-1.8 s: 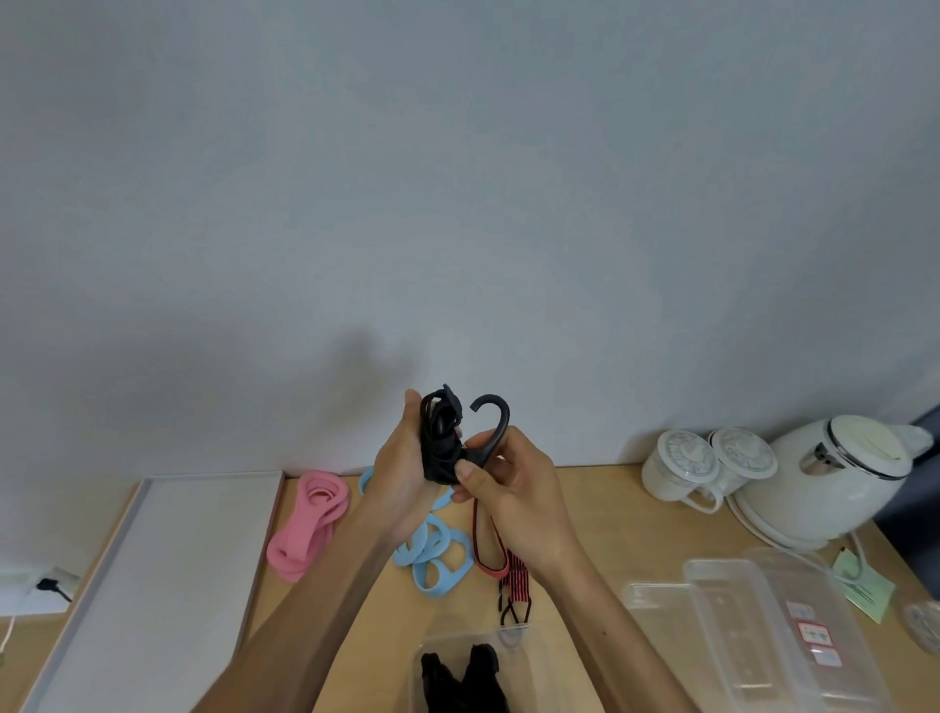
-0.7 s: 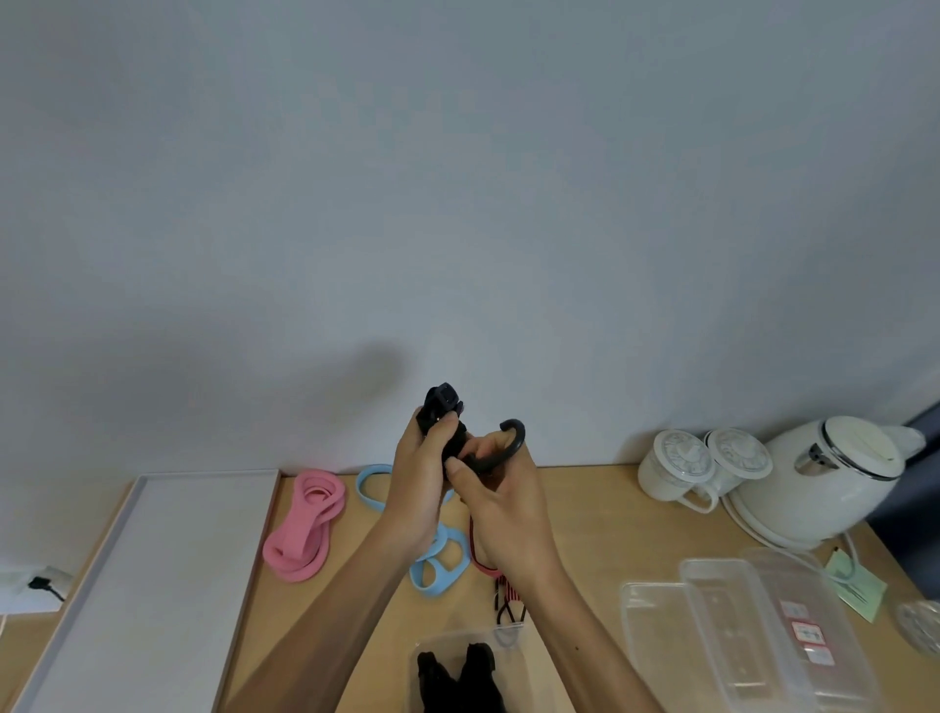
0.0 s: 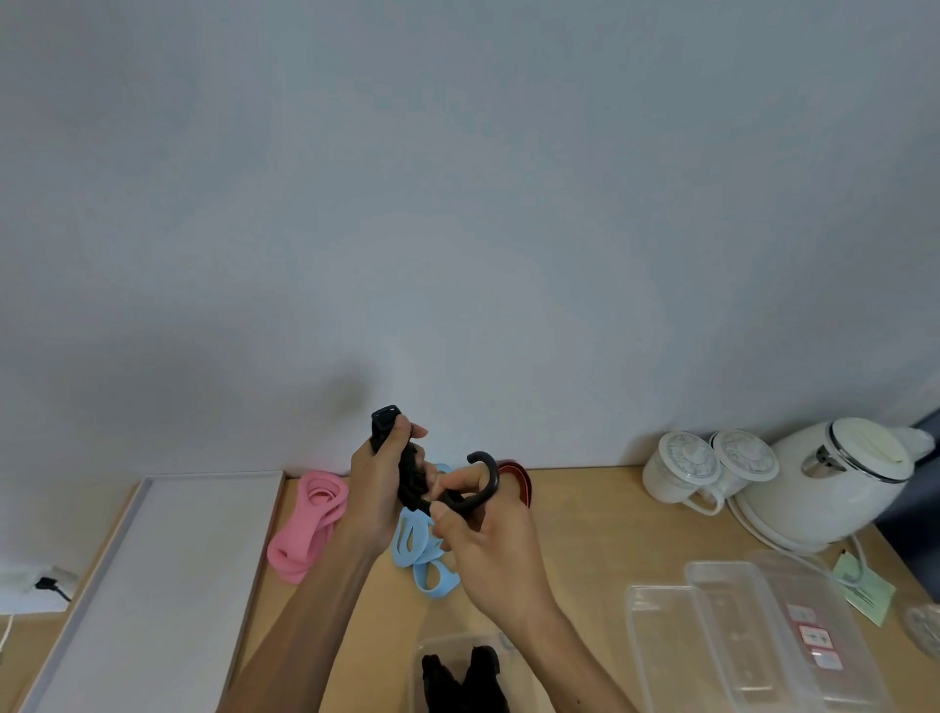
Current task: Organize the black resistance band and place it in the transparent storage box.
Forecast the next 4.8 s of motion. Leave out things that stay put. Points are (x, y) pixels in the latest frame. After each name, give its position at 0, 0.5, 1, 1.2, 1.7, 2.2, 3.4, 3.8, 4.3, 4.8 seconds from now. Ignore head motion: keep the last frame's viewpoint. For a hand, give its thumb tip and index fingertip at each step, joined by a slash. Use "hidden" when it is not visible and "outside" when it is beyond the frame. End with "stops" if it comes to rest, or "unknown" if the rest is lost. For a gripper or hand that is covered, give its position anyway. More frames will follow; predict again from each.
black resistance band with hook: (413, 473) (448, 466) (453, 460) (455, 466) (463, 473) (469, 473) (461, 473) (465, 471) (464, 474) (466, 465)
left hand: (408, 416)/(427, 436) (443, 426)/(470, 423) (423, 420)/(465, 428) (424, 421)/(464, 429) (448, 421)/(470, 455) (454, 422)/(480, 446) (452, 423)/(461, 437) (444, 420)/(469, 437) (452, 418)/(477, 442) (451, 418)/(480, 429)
right hand: (434, 503)/(434, 491) (465, 482)/(472, 441) (467, 470)/(476, 424) (468, 477)/(467, 424) (475, 485)/(452, 441) (483, 480)/(448, 437) (484, 463)/(474, 421) (485, 465)/(457, 449) (479, 473)/(454, 454) (446, 497)/(464, 441)

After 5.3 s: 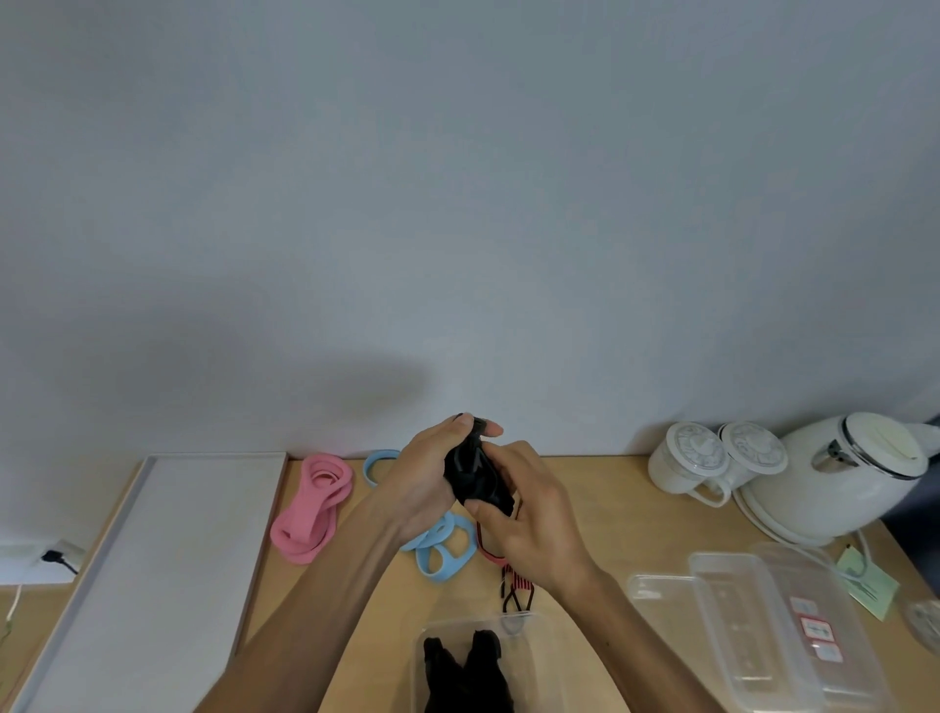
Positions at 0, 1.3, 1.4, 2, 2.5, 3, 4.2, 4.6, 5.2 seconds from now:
black resistance band with hook: (476, 470) (482, 515) (495, 523) (537, 635) (531, 666) (528, 678) (519, 648) stops
transparent storage box: (680, 639) (680, 639) (680, 639) (680, 639) (680, 639) (680, 639) (680, 639) (709, 667) (688, 654)
left hand: (470, 416)/(504, 434) (473, 444)/(496, 475) (474, 459)/(501, 481) (526, 620)/(532, 617) (526, 673)/(528, 670) (521, 679)/(519, 646) (642, 623)/(637, 607) (694, 622)/(692, 611) (733, 627)/(726, 599)
right hand: (471, 498)/(464, 451) (483, 530)/(486, 478) (499, 535)/(504, 487) (524, 668)/(528, 618) (528, 690)/(534, 633) (522, 711)/(532, 648) (694, 635)/(683, 604) (823, 650)/(813, 621) (792, 650)/(843, 629)

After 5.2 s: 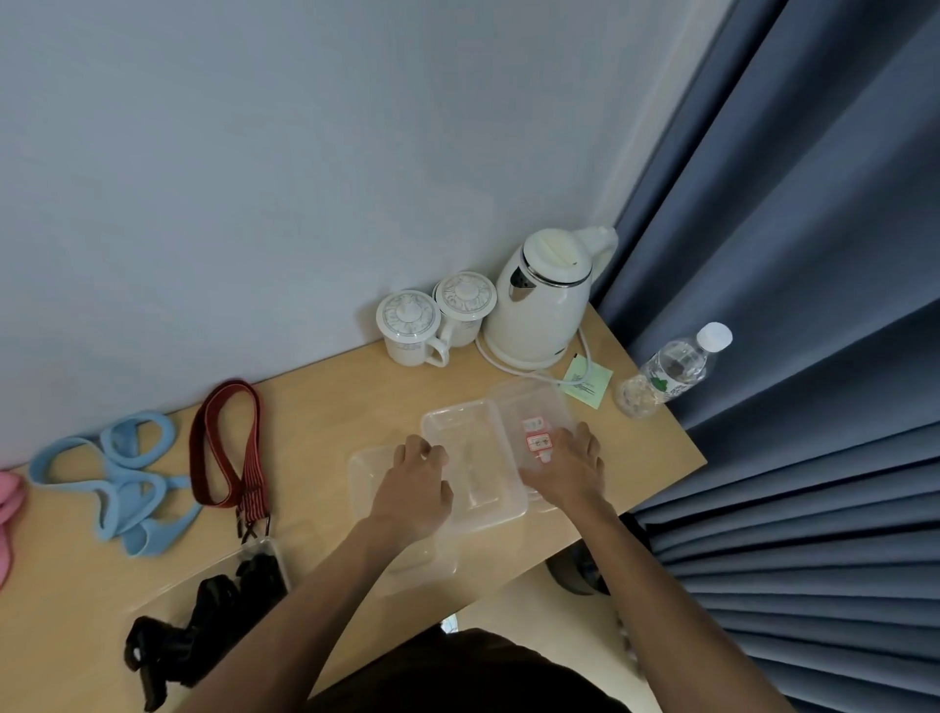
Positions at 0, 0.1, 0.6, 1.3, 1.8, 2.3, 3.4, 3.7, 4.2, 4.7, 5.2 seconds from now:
transparent lid with red-edged label: (538, 441) (538, 440) (545, 442) (533, 422) (284, 506) (203, 627) (214, 622) (216, 619) (198, 627) (211, 621) (210, 622)
left hand: (442, 476)/(444, 451) (441, 474)/(442, 451) (439, 468)/(439, 443) (425, 455)/(424, 396) (223, 543)/(227, 441) (186, 702)/(154, 571) (199, 693)/(171, 571) (195, 685)/(176, 569) (201, 671)/(161, 572) (167, 608)/(166, 603) (160, 606)/(159, 584)
right hand: (515, 467)/(559, 431) (512, 471)/(563, 427) (522, 480)/(557, 417) (512, 469)/(555, 383) (312, 566)/(264, 464) (254, 658)/(182, 575) (260, 657)/(195, 569) (261, 654)/(186, 569) (202, 617)/(218, 559) (202, 589)/(222, 561) (205, 588)/(222, 536)

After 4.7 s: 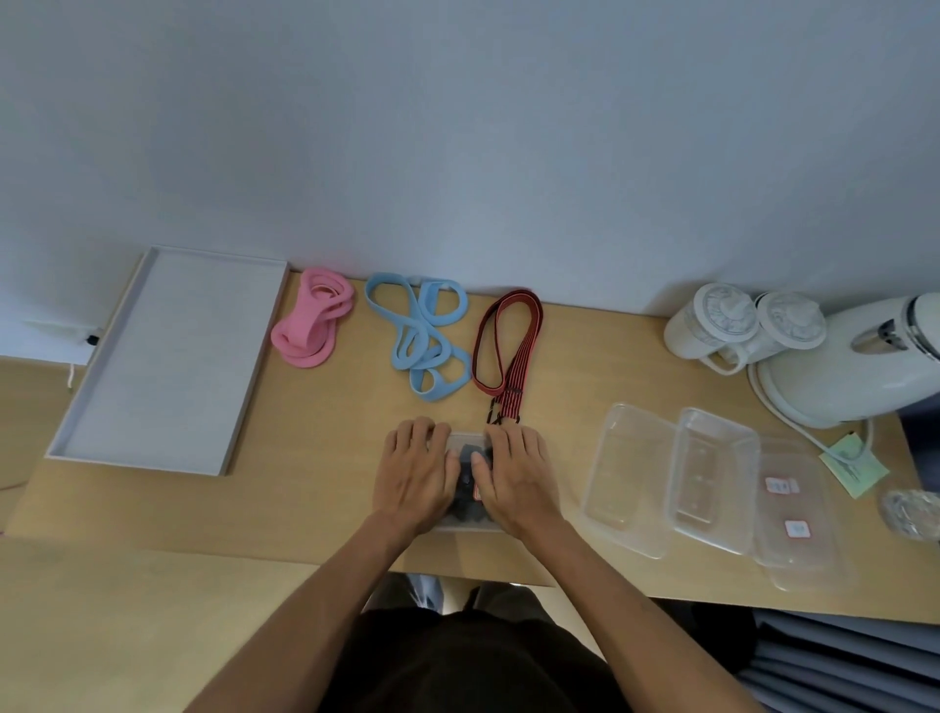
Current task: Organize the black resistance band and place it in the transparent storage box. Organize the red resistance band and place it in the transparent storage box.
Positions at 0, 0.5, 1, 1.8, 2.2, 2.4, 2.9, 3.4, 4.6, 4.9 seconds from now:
transparent storage box: (464, 487) (464, 487) (464, 487) (466, 483) (427, 440) (365, 407) (213, 310) (202, 290) (200, 277) (200, 277)
transparent lid with red-edged label: (466, 478) (464, 478) (466, 479) (466, 474) (429, 432) (372, 400) (226, 306) (211, 287) (200, 268) (200, 268)
left hand: (450, 449)/(439, 444) (448, 445)/(438, 426) (455, 474)/(434, 425) (426, 457)/(408, 483) (397, 429)/(371, 442) (332, 394)/(307, 411) (168, 289)/(134, 295) (163, 285)/(118, 269) (532, 397)/(531, 401) (602, 448)/(594, 419)
right hand: (479, 451)/(490, 437) (482, 451)/(495, 418) (482, 471)/(497, 425) (509, 460)/(527, 434) (451, 435)/(475, 398) (382, 398)/(415, 370) (223, 300)/(260, 279) (226, 308)/(232, 281) (634, 414)/(634, 399) (683, 484)/(702, 465)

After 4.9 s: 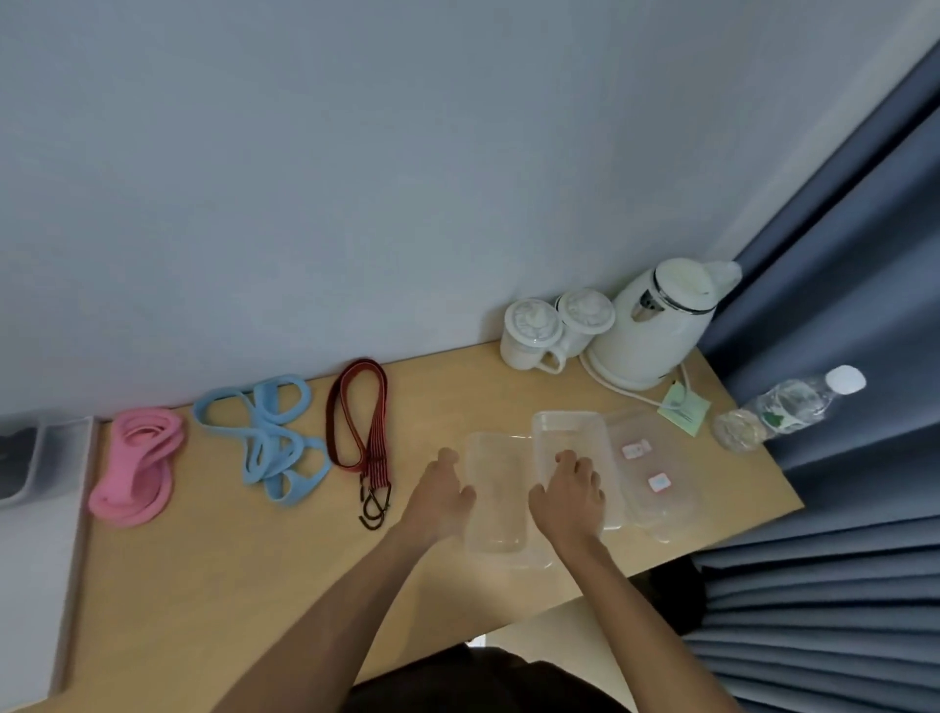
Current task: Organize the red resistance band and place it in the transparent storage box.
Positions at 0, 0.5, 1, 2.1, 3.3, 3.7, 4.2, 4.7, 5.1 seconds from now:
transparent storage box: (507, 497) (455, 534) (330, 609) (312, 611) stops
red striped resistance band: (363, 434) (363, 434) (363, 434) (366, 431) (327, 389) (340, 401) (309, 439) stops
left hand: (468, 484)/(457, 458) (404, 477)/(406, 437) (268, 574)/(277, 571) (304, 463)/(312, 467) (276, 378)/(291, 373) (335, 407)/(334, 387) (331, 406)/(328, 407) (316, 404)/(310, 399) (312, 394)/(309, 390)
right hand: (547, 487)/(559, 463) (456, 475)/(441, 467) (357, 540)/(358, 548) (371, 431)/(388, 417) (368, 425)/(362, 412) (336, 425)/(326, 392) (344, 415)/(327, 375) (368, 379)/(354, 376) (361, 381)/(352, 380)

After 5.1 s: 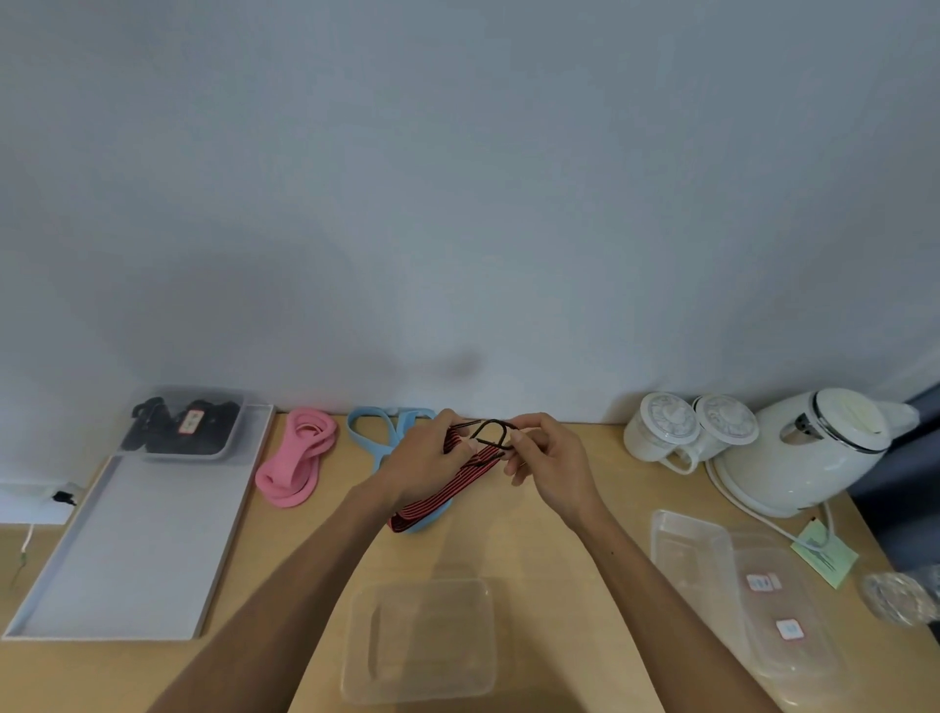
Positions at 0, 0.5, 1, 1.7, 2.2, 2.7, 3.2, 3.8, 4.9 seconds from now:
red striped resistance band: (458, 472) (456, 471) (470, 459) (459, 467) (463, 462) (460, 461) (460, 462) (470, 426) (477, 428)
left hand: (474, 434)/(468, 429) (478, 444)/(473, 430) (489, 463)/(487, 446) (473, 462)/(481, 437) (466, 466)/(466, 452) (469, 443)/(464, 448) (472, 440)/(472, 427) (453, 420)/(456, 414) (461, 405)/(453, 410)
right hand: (516, 433)/(508, 431) (506, 431)/(499, 430) (518, 429)/(509, 436) (502, 453)/(496, 448) (511, 441)/(507, 441) (475, 464)/(465, 427) (461, 449)/(458, 408) (477, 455)/(480, 422) (478, 453)/(476, 400)

